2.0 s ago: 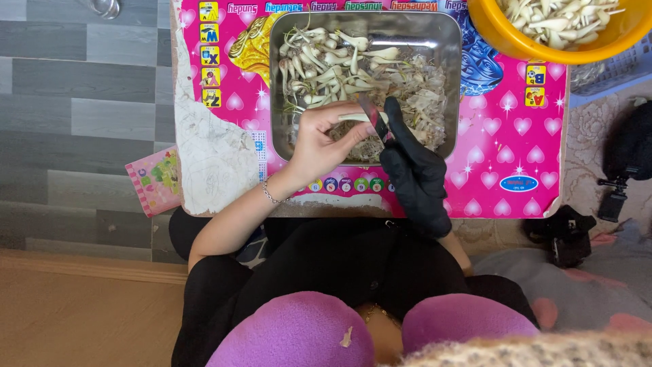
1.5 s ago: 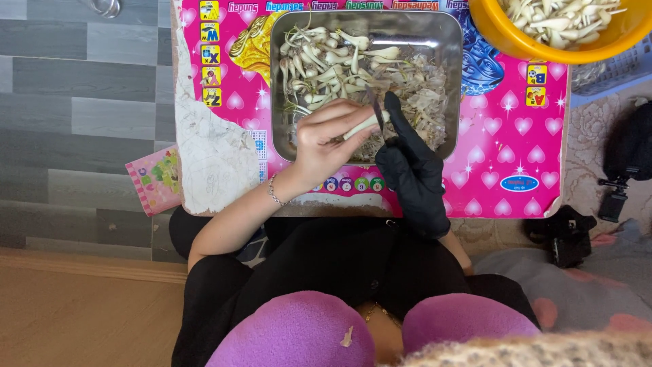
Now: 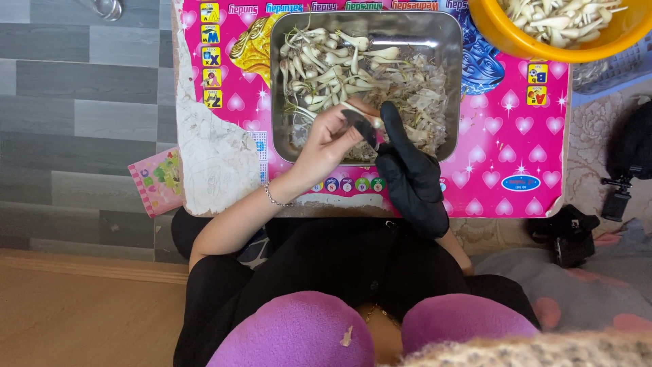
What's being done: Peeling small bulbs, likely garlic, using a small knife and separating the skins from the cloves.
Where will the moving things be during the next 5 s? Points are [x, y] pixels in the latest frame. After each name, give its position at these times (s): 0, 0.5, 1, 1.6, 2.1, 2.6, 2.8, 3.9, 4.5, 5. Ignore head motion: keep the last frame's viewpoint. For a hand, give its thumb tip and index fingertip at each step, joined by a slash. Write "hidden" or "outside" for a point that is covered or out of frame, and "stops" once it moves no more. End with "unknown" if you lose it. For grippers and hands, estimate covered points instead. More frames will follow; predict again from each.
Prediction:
small paring knife: [372, 140] [376, 138] [379, 139] [378, 136] [415, 119] [421, 117] [414, 121] [536, 38] [498, 78] [424, 118]
small white bulb with stem: [367, 117] [367, 118] [359, 119] [362, 118] [375, 122] [390, 133] [385, 132] hidden hidden hidden
left hand: [368, 123]/[379, 123] [368, 123]/[379, 128] [371, 126]/[379, 133] [374, 127]/[384, 132] [382, 128]/[391, 120] [394, 140]/[403, 124] [392, 137]/[402, 125] [352, 91]/[358, 87] [330, 98]/[356, 75] [372, 109]/[391, 97]
right hand: [377, 157]/[389, 121] [387, 150]/[395, 112] [388, 157]/[390, 124] [388, 150]/[385, 127] [410, 148]/[411, 108] [399, 134]/[407, 124] [397, 139]/[402, 132] [522, 47]/[550, 5] [489, 91]/[501, 51] [430, 136]/[423, 100]

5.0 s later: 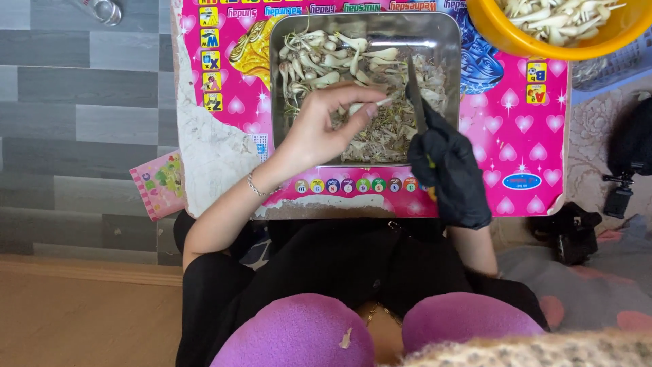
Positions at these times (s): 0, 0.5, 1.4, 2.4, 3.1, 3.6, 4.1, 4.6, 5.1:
small paring knife: [421, 119] [398, 135] [388, 121] [391, 119] [393, 133] [400, 146] [396, 145] stops
small white bulb with stem: [369, 105] [364, 125] [370, 136] hidden [366, 121] [372, 117] stops
left hand: [369, 111]/[387, 99] [384, 126]/[394, 121] [383, 135]/[391, 134] [385, 130]/[391, 130] [385, 127]/[386, 100] [374, 120]/[377, 79] [373, 119]/[373, 94] [373, 116]/[379, 91] [374, 119]/[381, 91]
right hand: [427, 137]/[420, 101] [403, 149]/[396, 126] [393, 146]/[392, 131] [394, 141]/[394, 131] [400, 152]/[395, 128] [405, 154]/[396, 136] [403, 158]/[395, 138] [399, 163]/[392, 139] [398, 162]/[390, 144]

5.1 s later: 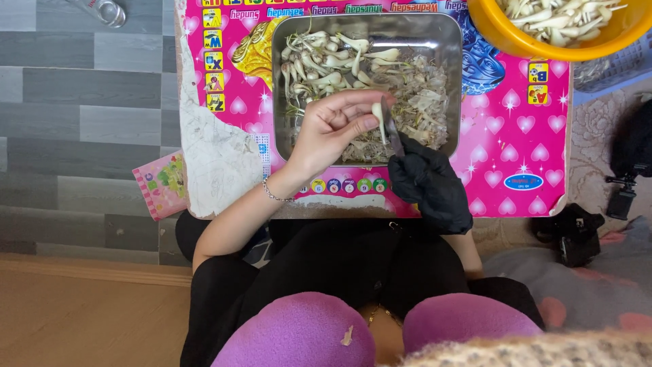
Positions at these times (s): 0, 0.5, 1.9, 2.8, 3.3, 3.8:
small paring knife: [397, 145] [401, 139] [396, 145] [392, 144] [403, 138] [417, 135]

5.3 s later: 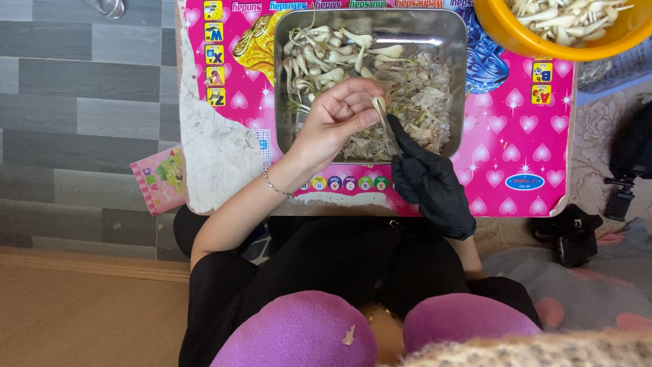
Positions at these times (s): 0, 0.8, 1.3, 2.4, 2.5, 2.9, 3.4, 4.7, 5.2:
small paring knife: [394, 144] [398, 143] [405, 138] [404, 137] [407, 135] [412, 135] [399, 136] [423, 131] [427, 131]
small white bulb with stem: [380, 110] [382, 109] [383, 112] [387, 117] [389, 119] [385, 113] [383, 113] [396, 127] [398, 125]
left hand: [375, 112]/[379, 89] [381, 115]/[393, 83] [382, 118]/[394, 88] [386, 125]/[397, 98] [388, 129]/[400, 101] [386, 132]/[393, 100] [385, 127]/[392, 94] [390, 136]/[388, 130] [389, 133]/[391, 131]
right hand: [403, 161]/[393, 132] [410, 161]/[397, 135] [411, 157]/[401, 128] [415, 160]/[406, 130] [419, 157]/[409, 127] [415, 157]/[411, 119] [405, 157]/[399, 135] [417, 148]/[419, 122] [433, 150]/[427, 115]

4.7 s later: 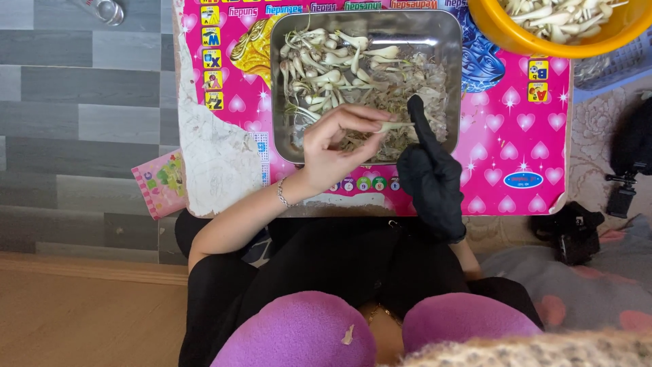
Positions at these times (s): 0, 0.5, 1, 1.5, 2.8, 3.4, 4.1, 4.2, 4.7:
small paring knife: [419, 131] [422, 130] [418, 134] [404, 143] [408, 139] [388, 146] [415, 135] [414, 135] [400, 149]
small white bulb with stem: [391, 126] [393, 125] [394, 126] [380, 120] [381, 120] [379, 119] [394, 123] stops
left hand: [385, 135]/[383, 130] [384, 133]/[386, 131] [388, 136]/[392, 137] [377, 121]/[383, 104] [379, 119]/[394, 98] [378, 120]/[391, 97] [391, 134]/[406, 126] [389, 131]/[406, 126] [381, 138]/[397, 138]
right hand: [413, 148]/[415, 122] [428, 149]/[422, 114] [422, 156]/[416, 123] [422, 158]/[415, 129] [418, 162]/[410, 140] [402, 167]/[390, 142] [417, 162]/[406, 140] [418, 161]/[407, 141] [411, 173]/[416, 134]

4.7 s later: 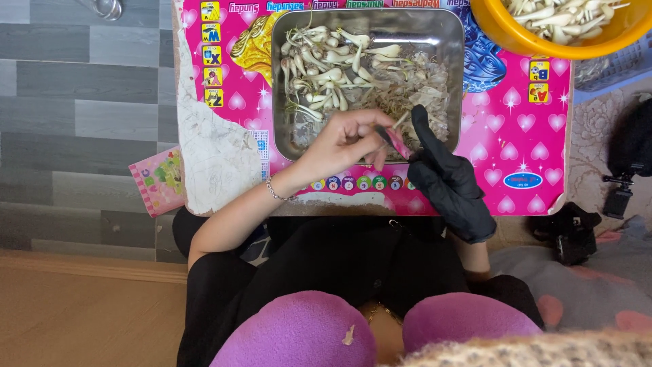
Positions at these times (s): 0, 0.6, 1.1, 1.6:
small paring knife: [401, 149] [405, 149] [402, 139] [435, 124]
small white bulb with stem: [397, 123] [396, 135] [395, 138] [396, 124]
left hand: [383, 137]/[399, 138] [388, 147]/[399, 158] [392, 149]/[401, 159] [388, 135]/[401, 124]
right hand: [411, 172]/[417, 133] [420, 170]/[417, 138] [405, 158]/[405, 136] [415, 139]/[429, 95]

